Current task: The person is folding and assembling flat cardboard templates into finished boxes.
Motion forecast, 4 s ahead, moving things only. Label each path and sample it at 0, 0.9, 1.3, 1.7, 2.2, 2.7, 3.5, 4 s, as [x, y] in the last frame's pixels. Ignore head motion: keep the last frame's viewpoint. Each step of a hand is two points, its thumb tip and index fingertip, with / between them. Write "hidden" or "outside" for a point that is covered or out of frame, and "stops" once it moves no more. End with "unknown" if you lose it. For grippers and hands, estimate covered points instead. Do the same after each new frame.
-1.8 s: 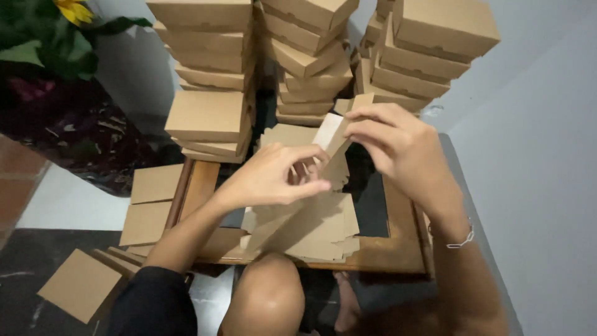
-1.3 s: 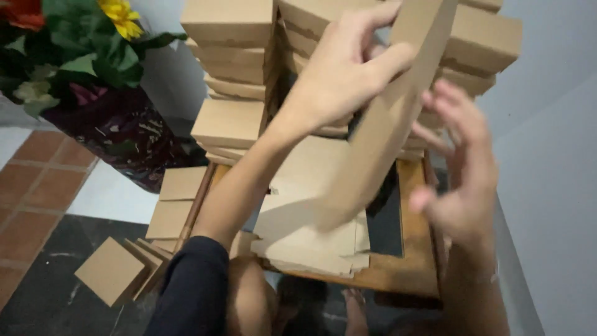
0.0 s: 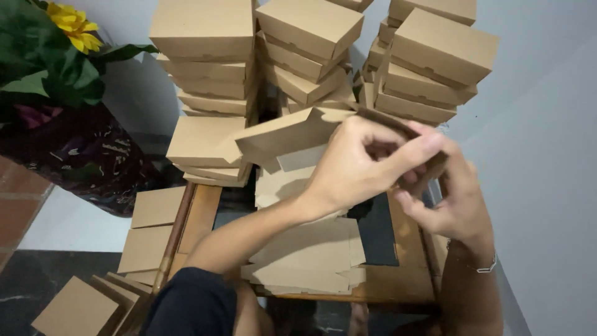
partly folded brown cardboard box: [326, 140] [367, 143] [378, 80] [343, 144] [334, 167] [334, 175] [331, 169] [334, 169]
left hand: [435, 143]/[422, 179] [424, 180]/[417, 204] [442, 147]/[439, 133] [384, 192]/[388, 173] [376, 200]/[378, 190] [374, 201]/[371, 191] [368, 195]/[368, 187] [367, 198]/[364, 193]
right hand: [396, 187]/[412, 126] [436, 194]/[446, 159] [467, 160]/[466, 147] [400, 184]/[412, 177] [382, 204]/[390, 200] [378, 195]/[388, 197] [382, 189]/[393, 197] [383, 187]/[394, 197]

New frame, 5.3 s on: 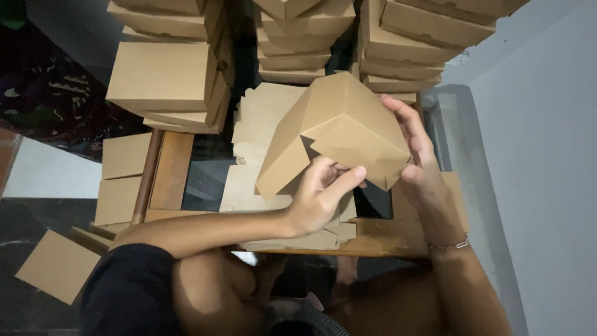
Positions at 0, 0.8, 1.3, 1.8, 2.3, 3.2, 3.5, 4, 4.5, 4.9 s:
partly folded brown cardboard box: [334, 133] [329, 121] [309, 105] [321, 123] [327, 131] [317, 141] [317, 140] [327, 134] [347, 143] [359, 142]
left hand: [360, 172]/[369, 158] [327, 149]/[346, 133] [319, 145]/[330, 123] [339, 163]/[342, 200] [348, 155]/[345, 196] [336, 162]/[325, 198] [334, 159]/[318, 193] [360, 171]/[357, 186] [367, 194]/[362, 193] [358, 223]/[345, 214]
right hand: [405, 182]/[386, 100] [396, 127]/[402, 108] [376, 127]/[370, 120] [380, 171]/[374, 104] [382, 163]/[379, 113] [380, 174]/[363, 131] [374, 169]/[363, 130] [370, 169]/[376, 110] [453, 132]/[405, 123] [490, 136]/[416, 102]

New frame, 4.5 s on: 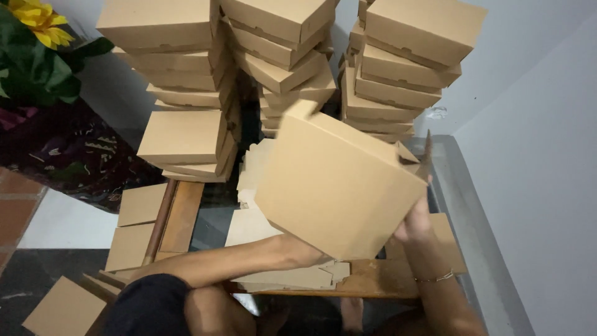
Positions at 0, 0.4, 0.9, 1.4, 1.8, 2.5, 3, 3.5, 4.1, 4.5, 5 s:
partly folded brown cardboard box: [340, 187] [350, 186] [354, 198] [340, 204] [311, 216] [314, 217] [317, 207] [315, 210] [322, 206] stops
left hand: [361, 232]/[357, 232] [355, 261]/[344, 254] [347, 299]/[328, 275] outside/[395, 322] [355, 234]/[362, 220] [345, 217]/[350, 213] [351, 208]/[351, 203] [352, 201]/[355, 199] [351, 197]/[353, 194] stops
right hand: [429, 175]/[388, 169] [456, 177]/[395, 152] [468, 178]/[421, 164] [402, 226]/[385, 198] [375, 226]/[365, 194] [376, 200]/[372, 203] [376, 187]/[379, 198] [355, 189]/[359, 179] [356, 189]/[362, 175] [354, 194]/[363, 174] [360, 191]/[370, 172]

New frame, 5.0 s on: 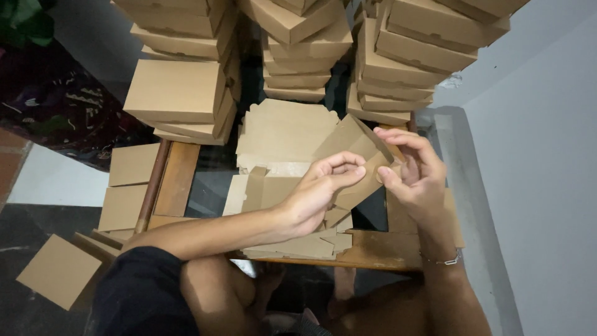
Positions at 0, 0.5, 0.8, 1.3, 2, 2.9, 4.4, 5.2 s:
partly folded brown cardboard box: [326, 175] [327, 176] [327, 178] [329, 180] [329, 176] [345, 141] [332, 130] [330, 159]
left hand: [360, 170]/[365, 166] [356, 167]/[363, 157] [361, 164]/[367, 151] [367, 170]/[376, 154] [373, 198]/[391, 190] [333, 142]/[337, 119] [355, 158]/[368, 146] [348, 151]/[346, 143]
right hand: [375, 163]/[388, 142] [376, 168]/[382, 133] [388, 176]/[386, 134] [378, 169]/[382, 140] [395, 194]/[389, 163] [319, 209]/[374, 158] [336, 182]/[367, 159] [363, 170]/[365, 151]

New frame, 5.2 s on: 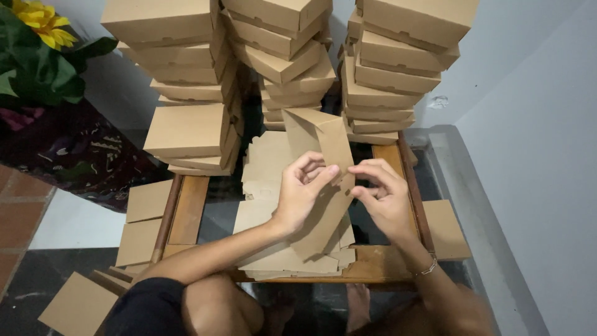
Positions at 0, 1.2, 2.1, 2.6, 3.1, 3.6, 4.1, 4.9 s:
partly folded brown cardboard box: [322, 177] [323, 166] [322, 152] [322, 153] [321, 154] [330, 164] [342, 167] [342, 170]
left hand: [337, 169]/[334, 163] [344, 175]/[339, 170] [350, 185]/[343, 178] [349, 182]/[343, 179] [348, 182]/[346, 178] [337, 178]/[338, 172] [340, 177]/[347, 191] [341, 178]/[349, 192]
right hand: [352, 184]/[353, 168] [346, 191]/[351, 181] [351, 180]/[359, 178] [358, 173]/[365, 174] [356, 173]/[365, 175] [364, 171]/[375, 156] [377, 203]/[369, 138] [374, 202]/[369, 141]

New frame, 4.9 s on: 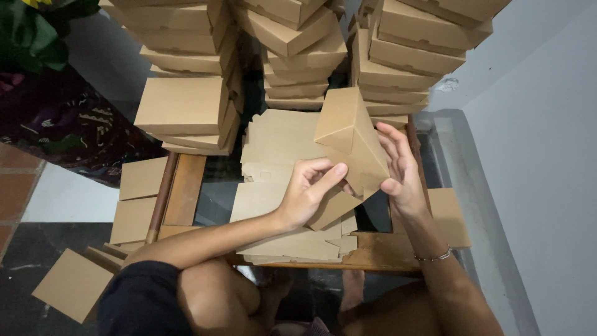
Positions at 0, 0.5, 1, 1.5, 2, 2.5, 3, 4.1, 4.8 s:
partly folded brown cardboard box: [351, 154] [352, 154] [348, 149] [342, 135] [353, 143] [352, 157] [354, 158] [343, 156] [355, 153]
left hand: [351, 162]/[358, 178] [351, 163]/[356, 184] [346, 161]/[346, 172] [354, 170]/[355, 171] [350, 175]/[349, 186] [360, 177]/[354, 194] [352, 175]/[361, 185] [354, 177]/[353, 183] [363, 190]/[372, 181]
right hand: [385, 190]/[380, 123] [381, 187]/[384, 126] [370, 177]/[384, 162] [370, 169]/[377, 166] [373, 196]/[409, 125] [379, 207]/[382, 127] [375, 195]/[386, 130] [380, 171]/[386, 176] [386, 226]/[395, 125]

